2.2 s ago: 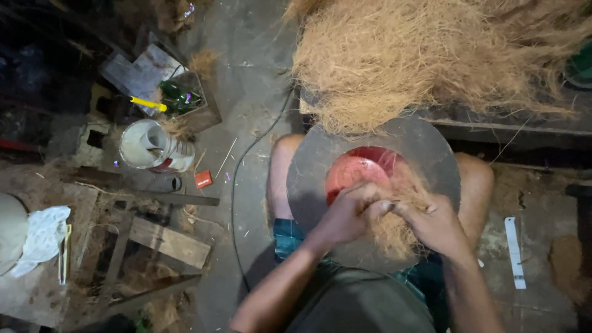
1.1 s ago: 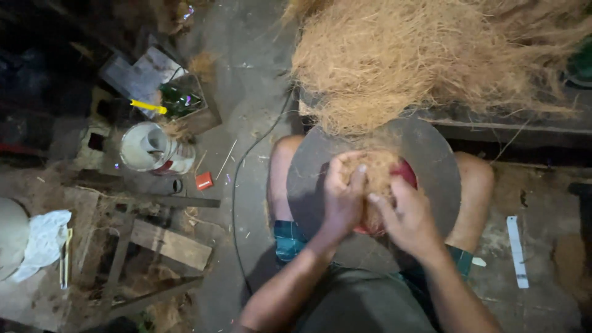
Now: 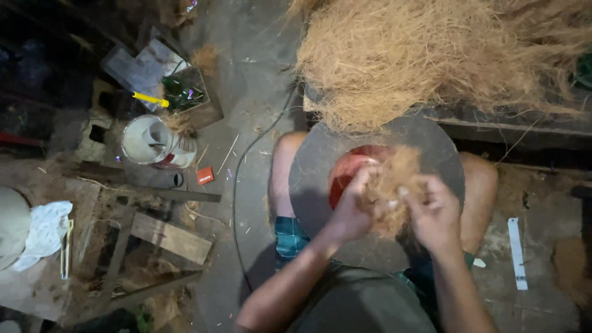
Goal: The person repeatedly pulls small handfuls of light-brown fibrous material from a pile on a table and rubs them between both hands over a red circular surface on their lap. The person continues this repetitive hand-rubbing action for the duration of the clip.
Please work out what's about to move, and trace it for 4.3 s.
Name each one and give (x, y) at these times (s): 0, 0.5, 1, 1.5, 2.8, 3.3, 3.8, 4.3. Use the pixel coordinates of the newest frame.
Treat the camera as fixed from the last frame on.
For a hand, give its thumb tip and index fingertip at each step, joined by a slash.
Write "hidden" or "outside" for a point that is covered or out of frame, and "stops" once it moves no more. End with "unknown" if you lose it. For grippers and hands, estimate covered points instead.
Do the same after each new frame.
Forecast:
handful of light-brown coconut fiber: (393, 190) (390, 210) (381, 201) (377, 192) (376, 181) (395, 189) (398, 183) (383, 176)
left hand: (389, 198)/(382, 170) (387, 197)/(388, 180) (370, 174)/(361, 175) (371, 170)/(371, 167) (365, 171)/(369, 168) (343, 167)/(346, 175) (352, 162)/(354, 165) (380, 181)/(366, 156)
right hand: (409, 188)/(417, 181) (415, 181)/(414, 185) (392, 187)/(397, 190) (381, 196)/(387, 166) (400, 189)/(401, 167) (454, 172)/(456, 176) (459, 165)/(460, 160) (397, 193)/(414, 169)

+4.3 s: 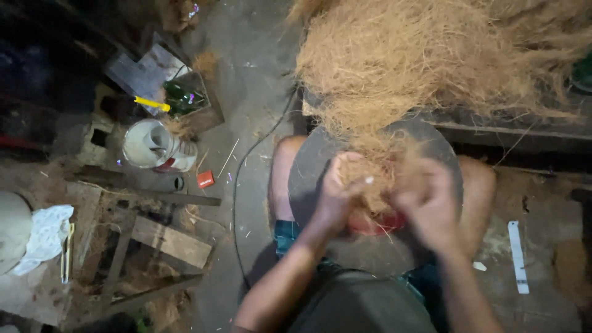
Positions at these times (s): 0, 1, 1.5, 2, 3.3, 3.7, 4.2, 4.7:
handful of light-brown coconut fiber: (379, 176) (388, 178) (389, 185) (385, 173) (393, 182) (402, 176) (383, 174) (390, 174)
left hand: (375, 181)/(361, 156) (361, 181)/(354, 165) (378, 188)/(368, 172) (365, 173)/(360, 155) (372, 179)/(362, 160) (367, 177)/(370, 154) (379, 200)/(368, 133) (363, 171)/(358, 150)
right hand: (393, 193)/(409, 169) (419, 184)/(428, 177) (421, 191)/(429, 189) (405, 192)/(428, 161) (442, 173)/(438, 163) (437, 173)/(449, 168) (429, 169)/(439, 137) (444, 171)/(449, 156)

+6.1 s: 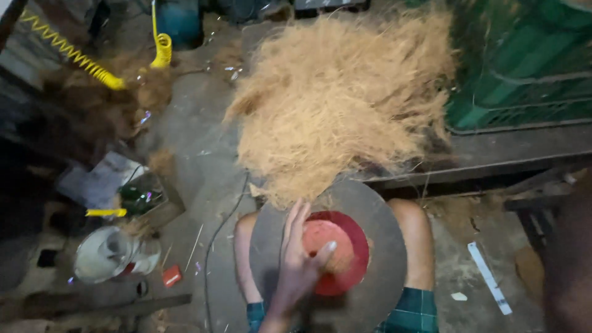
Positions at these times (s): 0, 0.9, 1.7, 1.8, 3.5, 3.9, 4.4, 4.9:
large pile of light-brown coconut fiber: (340, 100) (342, 83) (354, 88) (354, 91) (354, 96) (344, 125) (346, 101) (355, 83)
handful of light-brown coconut fiber: hidden hidden hidden hidden (531, 265) (328, 260) (376, 194) (364, 149)
left hand: (332, 242)/(308, 203) (334, 143)/(347, 95) (331, 142)/(328, 94) (333, 139)/(328, 94) (355, 130)/(385, 92) (313, 206)/(315, 178) (323, 173)/(316, 155) (322, 149)/(313, 130)
right hand: (475, 71)/(510, 36) (365, 125)/(387, 102) (409, 156)/(423, 148) (409, 152)/(423, 154) (490, 271)/(479, 213) (344, 273)/(338, 255) (386, 199)/(394, 188) (375, 138)/(383, 123)

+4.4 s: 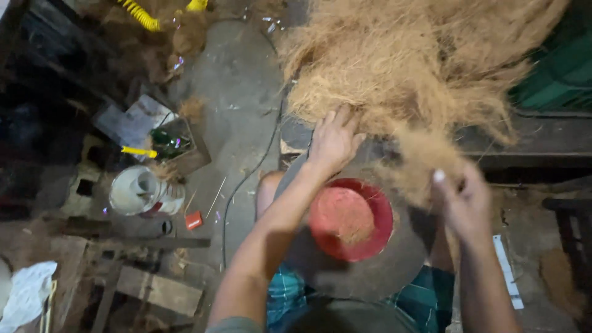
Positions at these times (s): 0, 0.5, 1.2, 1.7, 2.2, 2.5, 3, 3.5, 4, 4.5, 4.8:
large pile of light-brown coconut fiber: (407, 57) (423, 35) (414, 38) (339, 93) stops
handful of light-brown coconut fiber: (421, 165) (413, 116) (373, 180) (338, 213) (353, 208) (343, 209) (350, 236) (341, 233) (353, 224) (344, 216) (350, 226)
left hand: (364, 136)/(360, 116) (366, 110)/(360, 89) (342, 131)/(343, 98) (335, 210)/(333, 194) (304, 210)/(309, 218) (286, 206)/(288, 199) (335, 230)/(327, 232) (327, 213)/(324, 209) (348, 222)/(352, 206) (324, 214)/(328, 218) (317, 217)/(318, 230)
right hand: (432, 171)/(443, 162) (429, 106)/(442, 90) (392, 199)/(399, 187) (359, 204)/(357, 205) (417, 189)/(415, 213) (417, 192)/(413, 201) (377, 204)/(375, 211) (352, 223)/(350, 215) (376, 215)/(370, 217) (366, 224)/(370, 191) (389, 204)/(388, 206)

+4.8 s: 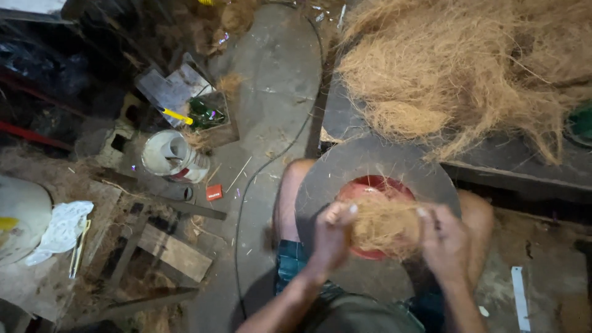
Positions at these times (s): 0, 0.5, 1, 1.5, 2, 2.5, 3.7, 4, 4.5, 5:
handful of light-brown coconut fiber: (384, 225) (381, 217) (384, 232) (377, 238) (382, 240) (380, 244) (382, 267) (423, 257) (388, 212) (384, 211)
left hand: (354, 209)/(353, 222) (361, 220)/(346, 192) (355, 229)/(349, 198) (348, 223)/(351, 218) (357, 210)/(351, 204) (365, 210)/(365, 220) (343, 149)/(345, 149) (261, 111)/(253, 105) (382, 205)/(381, 195) (355, 185)/(354, 187)
right hand: (427, 211)/(424, 213) (451, 203)/(452, 203) (440, 206)/(433, 207) (417, 215)/(416, 218) (426, 211)/(418, 214) (398, 222)/(404, 231) (398, 235)/(389, 232) (467, 227)/(457, 230) (413, 200)/(405, 200) (403, 211)/(399, 205)

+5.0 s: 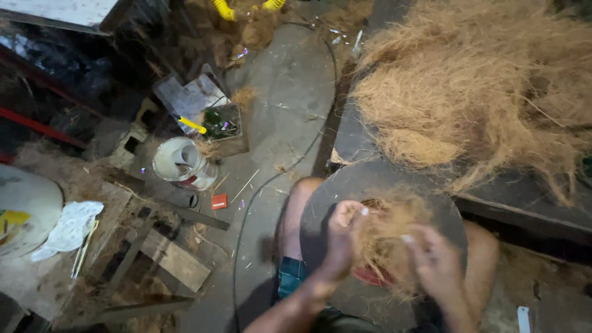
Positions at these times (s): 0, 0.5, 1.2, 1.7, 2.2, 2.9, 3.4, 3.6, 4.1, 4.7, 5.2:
handful of light-brown coconut fiber: (391, 236) (389, 245) (405, 245) (408, 251) (415, 242) (388, 243) (407, 242) (399, 229) (383, 228) (405, 231) (407, 241)
left hand: (364, 207)/(363, 209) (381, 228)/(382, 218) (355, 219)/(354, 227) (371, 232)/(365, 232) (343, 218)/(349, 212) (389, 234)/(392, 230) (346, 221)/(351, 230) (400, 248)/(397, 225) (374, 220)/(377, 209) (375, 224)/(362, 201) (374, 227)/(371, 231)
right hand: (410, 237)/(406, 230) (434, 230)/(430, 234) (464, 235)/(457, 243) (465, 233)/(458, 242) (466, 232)/(463, 244) (411, 234)/(400, 233) (486, 235)/(479, 239) (430, 226)/(422, 233) (399, 239)/(394, 235) (415, 232)/(421, 215) (444, 228)/(447, 240)

